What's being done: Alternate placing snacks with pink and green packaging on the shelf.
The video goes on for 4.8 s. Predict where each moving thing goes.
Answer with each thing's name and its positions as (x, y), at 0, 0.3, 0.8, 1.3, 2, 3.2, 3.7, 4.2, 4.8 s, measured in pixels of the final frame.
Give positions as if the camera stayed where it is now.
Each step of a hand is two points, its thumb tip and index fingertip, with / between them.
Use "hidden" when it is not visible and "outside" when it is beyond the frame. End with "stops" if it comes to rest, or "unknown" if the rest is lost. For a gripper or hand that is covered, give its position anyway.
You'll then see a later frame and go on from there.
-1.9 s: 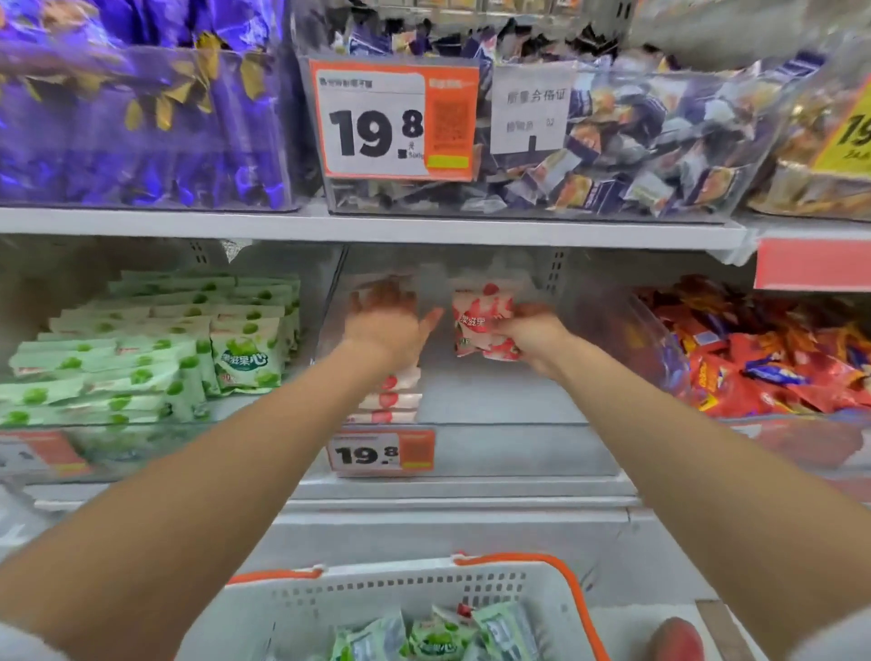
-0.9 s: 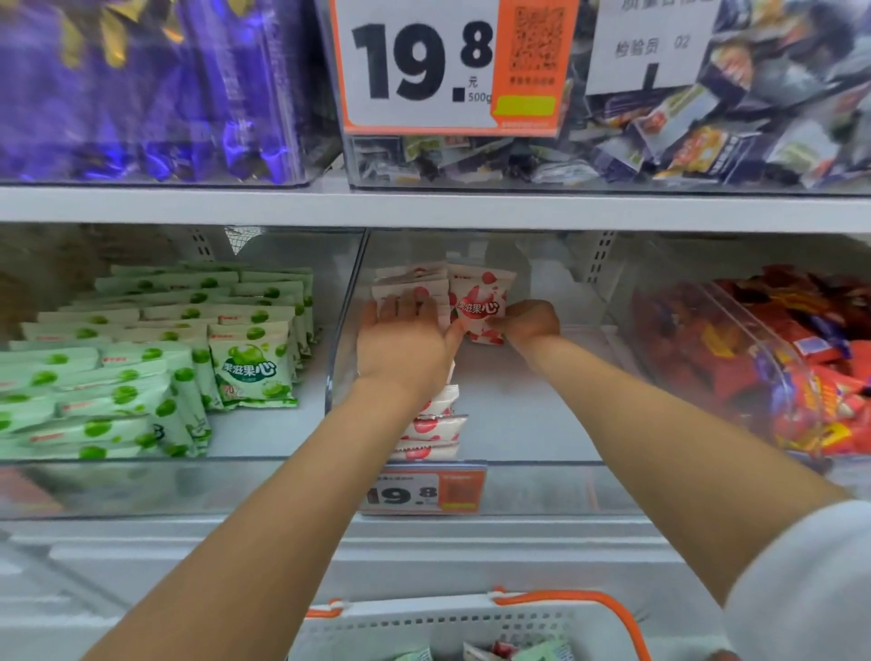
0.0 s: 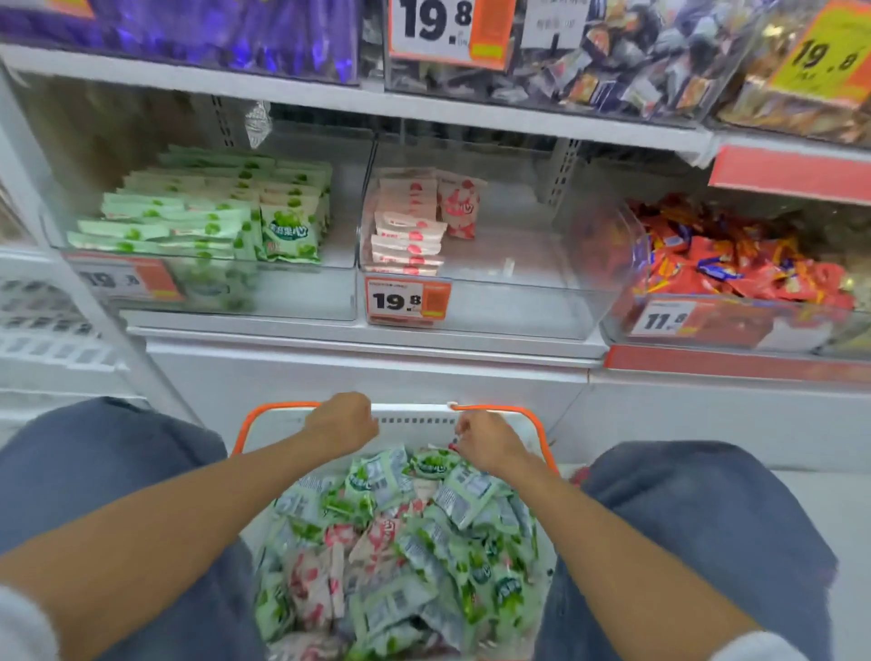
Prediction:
green snack packet: (470, 495) (454, 499) (379, 403) (275, 218) (282, 237) stops
left hand: (369, 426)/(360, 433) (360, 442)/(357, 450) (378, 444)/(381, 418) (264, 259)/(259, 212) (204, 222)/(215, 207) (297, 434)/(303, 432) (327, 479)/(331, 481) (338, 489)/(344, 490) (349, 376)/(347, 372)
right hand: (466, 443)/(458, 438) (487, 494)/(465, 479) (386, 393)/(388, 397) (293, 215)/(309, 228) (286, 264)/(313, 251) (407, 473)/(399, 477) (391, 554)/(416, 517) (421, 535)/(414, 482) (373, 421)/(368, 390)

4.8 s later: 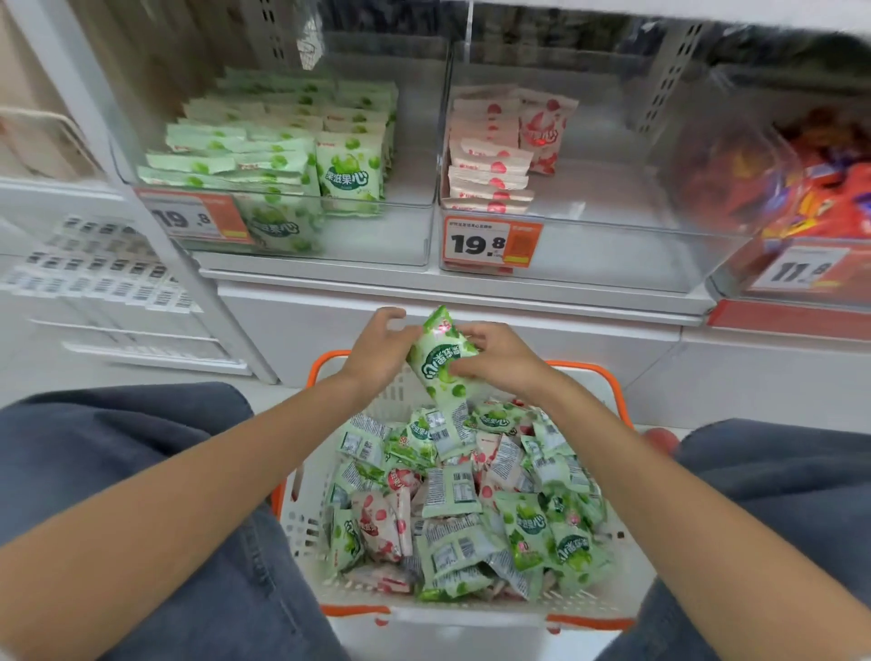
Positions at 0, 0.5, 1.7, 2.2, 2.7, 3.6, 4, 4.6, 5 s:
green snack packet: (442, 358) (352, 138) (347, 182) (346, 183) (346, 183) (346, 183) (346, 183) hidden hidden
green snack packet: (449, 491) (449, 491) (449, 491) (449, 491) (436, 493) (416, 369) (382, 247) (354, 186) (347, 208)
left hand: (422, 325)/(418, 321) (279, 138)/(291, 185) (274, 163)/(280, 170) (362, 293)/(366, 302) (376, 451)/(379, 454) (423, 391)/(412, 382) (382, 263)/(367, 286) (268, 134)/(266, 188) (275, 139)/(267, 189)
right hand: (448, 374)/(441, 341) (362, 135)/(362, 115) (347, 201)/(386, 184) (406, 271)/(398, 268) (449, 513)/(440, 471) (404, 360)/(410, 362) (379, 234)/(381, 245) (336, 169)/(361, 148) (338, 208)/(384, 194)

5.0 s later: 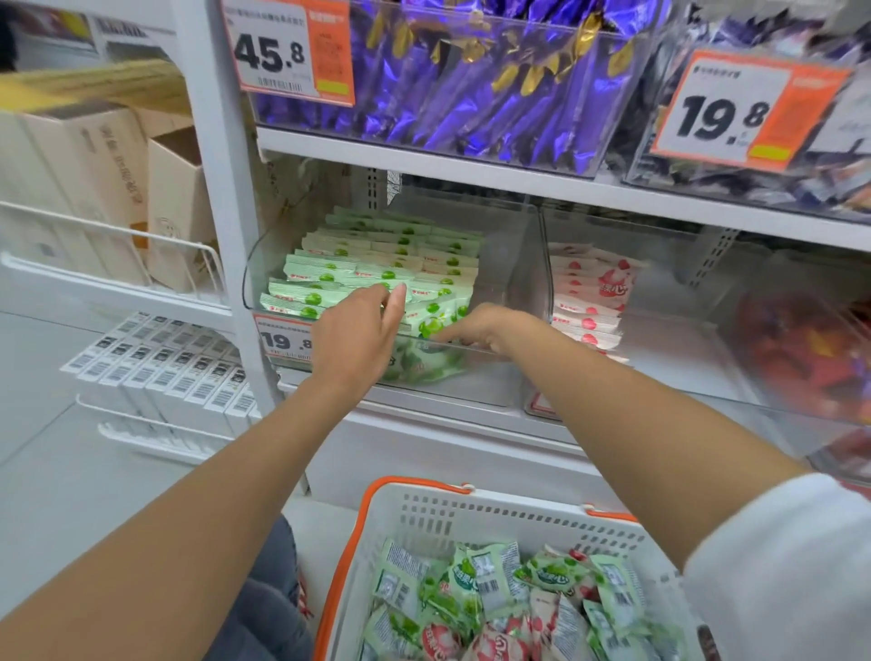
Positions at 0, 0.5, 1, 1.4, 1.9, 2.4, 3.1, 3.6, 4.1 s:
pink snack packet: outside outside outside outside outside outside (628, 444) (671, 306) (610, 291)
left hand: (398, 286)/(379, 327) (401, 289)/(381, 329) (402, 289)/(383, 330) (403, 291)/(387, 330) (425, 494)/(417, 510) outside (608, 396)/(589, 452) (624, 289)/(590, 306) (602, 295)/(574, 277)
right hand: (428, 342)/(466, 328) (434, 345)/(472, 324) (428, 336)/(472, 322) (428, 340)/(463, 333) (496, 483)/(490, 483) (514, 629)/(508, 637) (630, 458)/(612, 445) (671, 321)/(673, 317) (601, 295)/(617, 295)

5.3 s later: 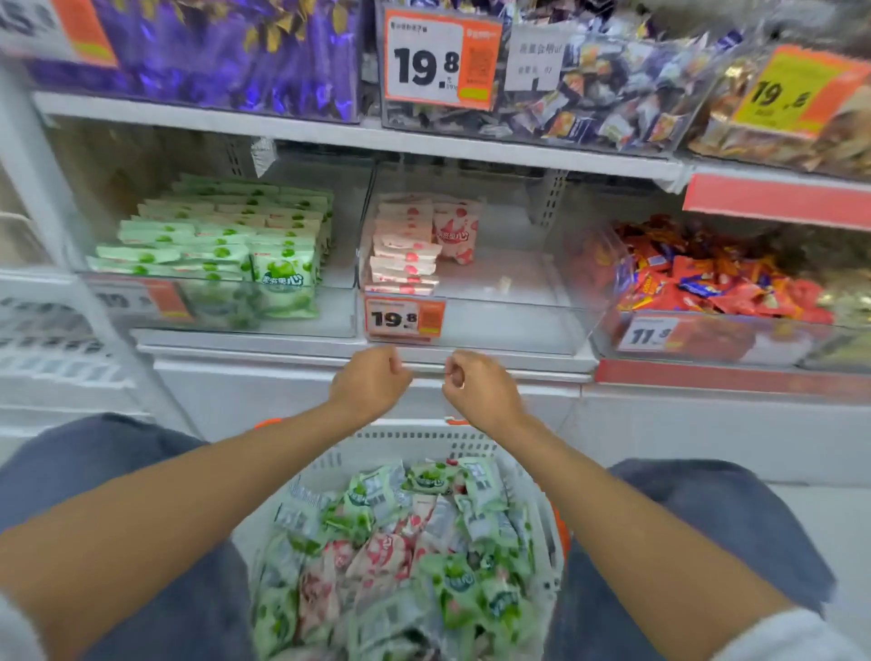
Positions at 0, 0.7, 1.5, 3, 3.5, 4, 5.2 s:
pink snack packet: (434, 525) (425, 529) (387, 429) (456, 247) stops
pink snack packet: hidden hidden (434, 525) (434, 525) (434, 525) (434, 525) (426, 501)
left hand: (401, 373)/(395, 385) (346, 472)/(346, 486) (376, 391)/(377, 429) (433, 240)/(410, 242) (435, 241)/(410, 242) (431, 247)/(425, 265) (387, 449)/(384, 457)
right hand: (454, 380)/(451, 380) (438, 519)/(436, 517) (384, 435)/(386, 424) (434, 257)/(469, 239) (426, 255)/(458, 240) (475, 262)/(473, 258) (425, 490)/(441, 486)

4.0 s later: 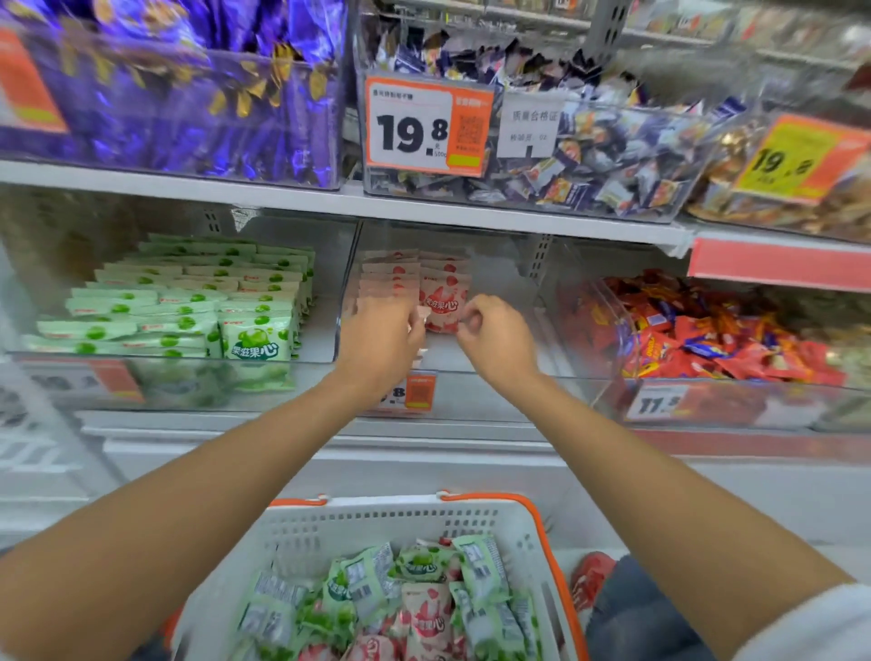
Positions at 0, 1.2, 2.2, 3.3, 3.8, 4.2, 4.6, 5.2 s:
pink snack packet: (426, 617) (417, 594) (454, 315) stops
left hand: (420, 314)/(413, 334) (372, 543)/(368, 549) (431, 295)/(412, 314) (430, 298)/(417, 314) (430, 296)/(416, 312) (435, 308)/(429, 327) (333, 552)/(325, 567) (305, 614)/(292, 633)
right hand: (467, 328)/(464, 322) (416, 589)/(435, 585) (451, 317)/(461, 314) (435, 322)/(449, 316) (433, 328)/(449, 319) (486, 334)/(481, 334) (440, 581)/(432, 578) outside

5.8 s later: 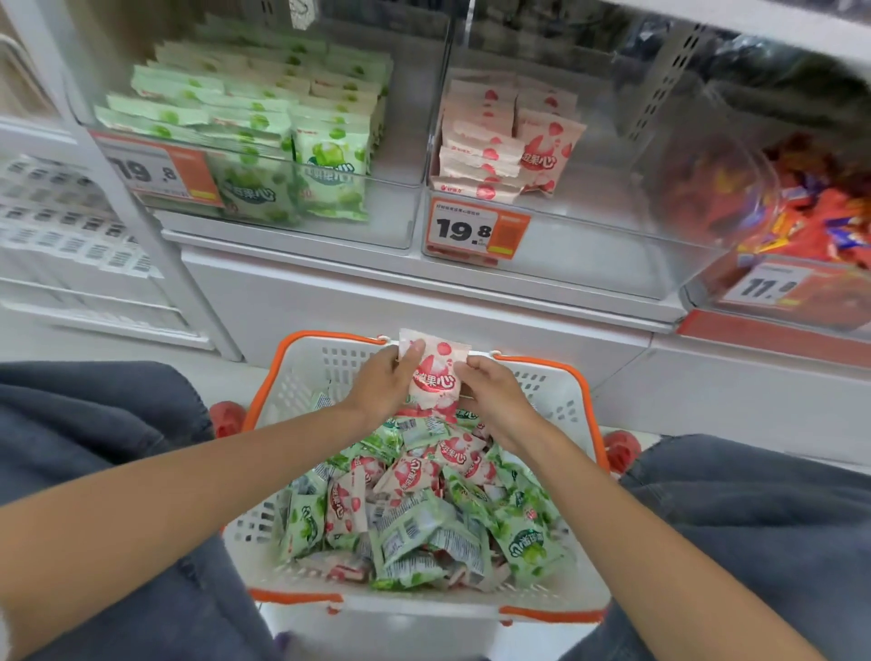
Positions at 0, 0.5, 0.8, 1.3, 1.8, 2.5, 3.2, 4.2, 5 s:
pink snack packet: (433, 373) (517, 294) (613, 150) (540, 168) (530, 168) (543, 163) (543, 163) (543, 163) hidden
pink snack packet: (461, 455) (461, 455) (461, 455) (461, 455) (461, 455) (461, 455) (450, 451) (530, 259) (537, 172)
left hand: (421, 342)/(409, 377) (508, 242)/(486, 290) (590, 88)/(566, 126) (515, 127)/(492, 152) (519, 127)/(497, 147) (517, 238)/(507, 250) (363, 409)/(355, 421) (522, 212)/(493, 257) (534, 147)/(505, 181)
right hand: (453, 367)/(445, 380) (519, 303)/(514, 290) (614, 165)/(617, 159) (533, 184)/(558, 170) (524, 184)/(534, 169) (574, 240)/(570, 243) (461, 455)/(461, 452) (534, 282)/(529, 264) (519, 198)/(537, 180)

